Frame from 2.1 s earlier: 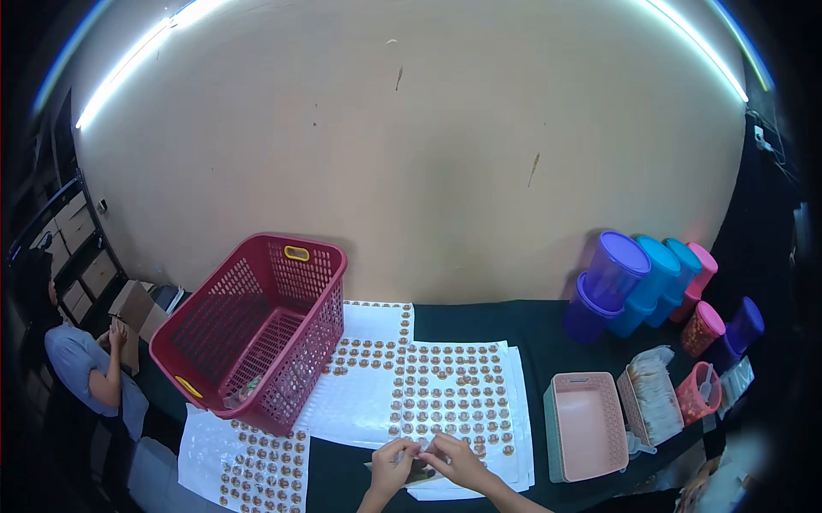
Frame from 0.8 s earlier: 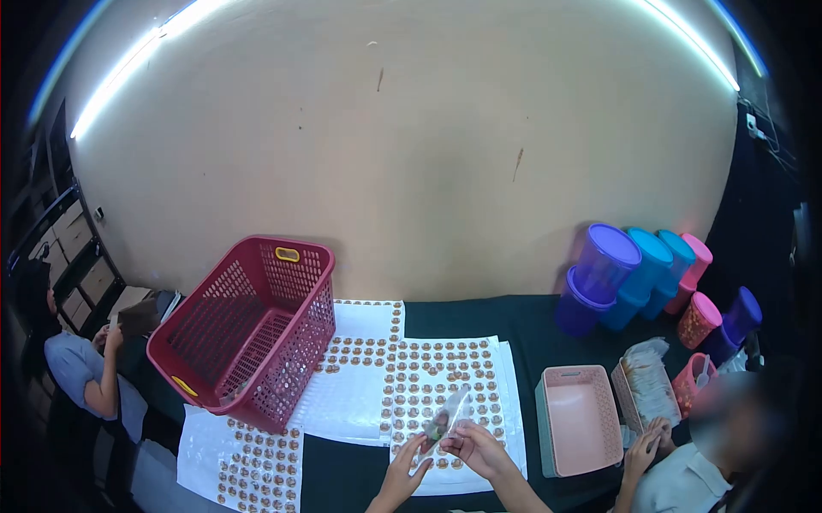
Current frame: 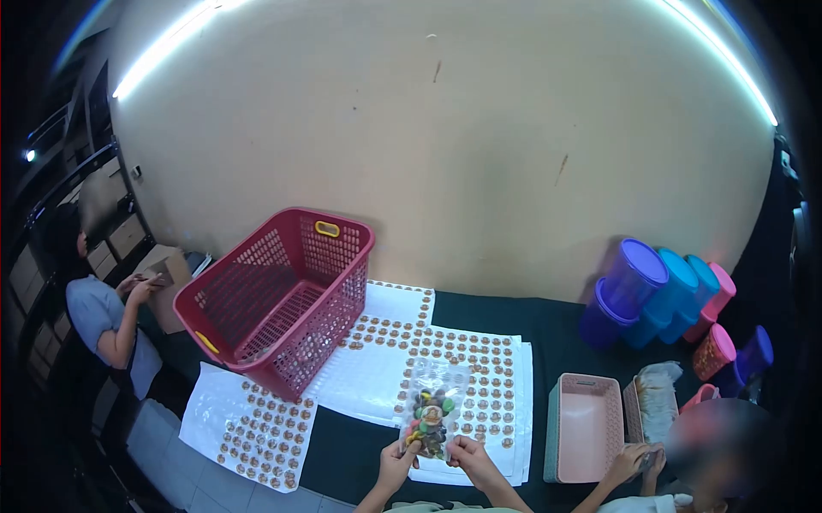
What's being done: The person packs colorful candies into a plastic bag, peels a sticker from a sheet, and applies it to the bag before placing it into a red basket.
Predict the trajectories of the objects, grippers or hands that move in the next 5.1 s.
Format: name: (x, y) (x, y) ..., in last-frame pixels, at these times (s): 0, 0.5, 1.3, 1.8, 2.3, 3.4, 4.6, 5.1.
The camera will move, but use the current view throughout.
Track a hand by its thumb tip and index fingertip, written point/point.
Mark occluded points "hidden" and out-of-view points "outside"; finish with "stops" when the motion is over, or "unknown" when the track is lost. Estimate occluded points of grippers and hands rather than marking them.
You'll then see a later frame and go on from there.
clear bag of colorful candies: (432, 410) (425, 413) (436, 393) (280, 347) stops
clear bag of colorful candies: hidden hidden hidden (582, 429) (586, 430) (572, 435) (443, 434) (438, 422)
left hand: (416, 444)/(422, 444) (399, 431)/(409, 451) (401, 428)/(414, 437) (314, 366)/(301, 345) (416, 464)/(388, 437) (415, 465)/(388, 437) (431, 448)/(434, 441) (437, 446)/(435, 437)
right hand: (449, 443)/(450, 454) (427, 449)/(429, 464) (450, 434)/(447, 447) (469, 448)/(469, 451) (566, 424)/(576, 413) (572, 433)/(591, 424) (464, 432)/(454, 436) (480, 426)/(470, 428)

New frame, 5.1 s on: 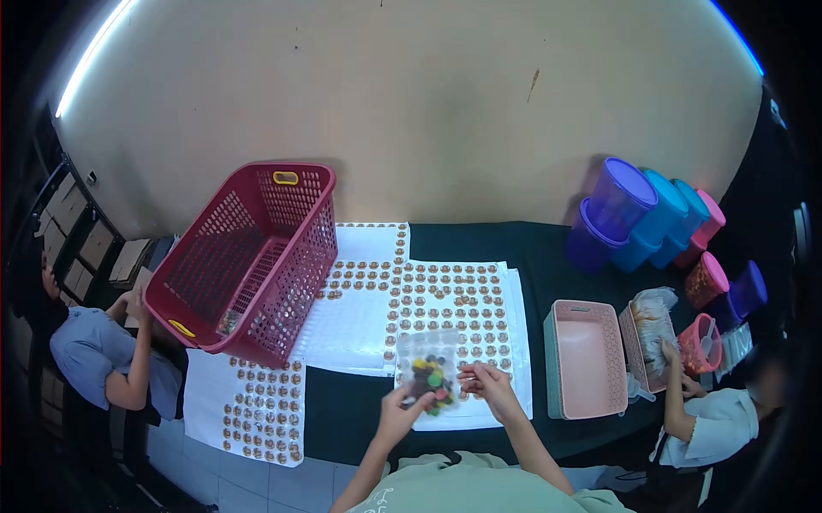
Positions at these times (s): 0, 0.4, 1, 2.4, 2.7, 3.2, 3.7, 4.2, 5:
clear bag of colorful candies: (428, 373) (399, 384) (388, 374) (436, 389) (433, 391) (428, 393) (425, 393) (430, 398) (420, 401)
round brown sticker: (476, 394) (476, 394) (479, 394) (439, 411) (432, 418) (419, 421) (417, 415) (417, 429) hidden
left hand: (432, 397)/(429, 386) (390, 393)/(394, 396) (382, 388)/(396, 381) (427, 394)/(433, 387) (431, 399)/(432, 387) (421, 401)/(425, 390) (425, 403)/(424, 388) (432, 407)/(429, 392) (430, 402)/(430, 394)
right hand: (475, 369)/(465, 371) (476, 405)/(485, 390) (474, 399)/(477, 394) (449, 396)/(459, 371) (447, 396)/(459, 371) (443, 399)/(453, 372) (437, 399)/(449, 372) (452, 396)/(465, 369) (436, 393)/(442, 389)

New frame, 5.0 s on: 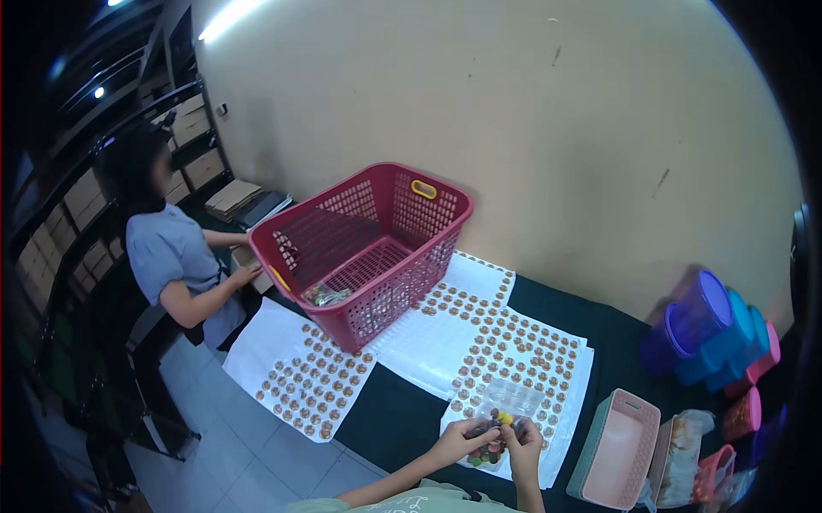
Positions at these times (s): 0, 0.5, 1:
clear bag of colorful candies: (498, 425) (498, 416) (477, 389)
left hand: (494, 432)/(494, 427) (489, 424)/(490, 416) (470, 399)/(471, 388)
right hand: (504, 426)/(507, 425) (494, 426)/(499, 421) (477, 404)/(480, 398)

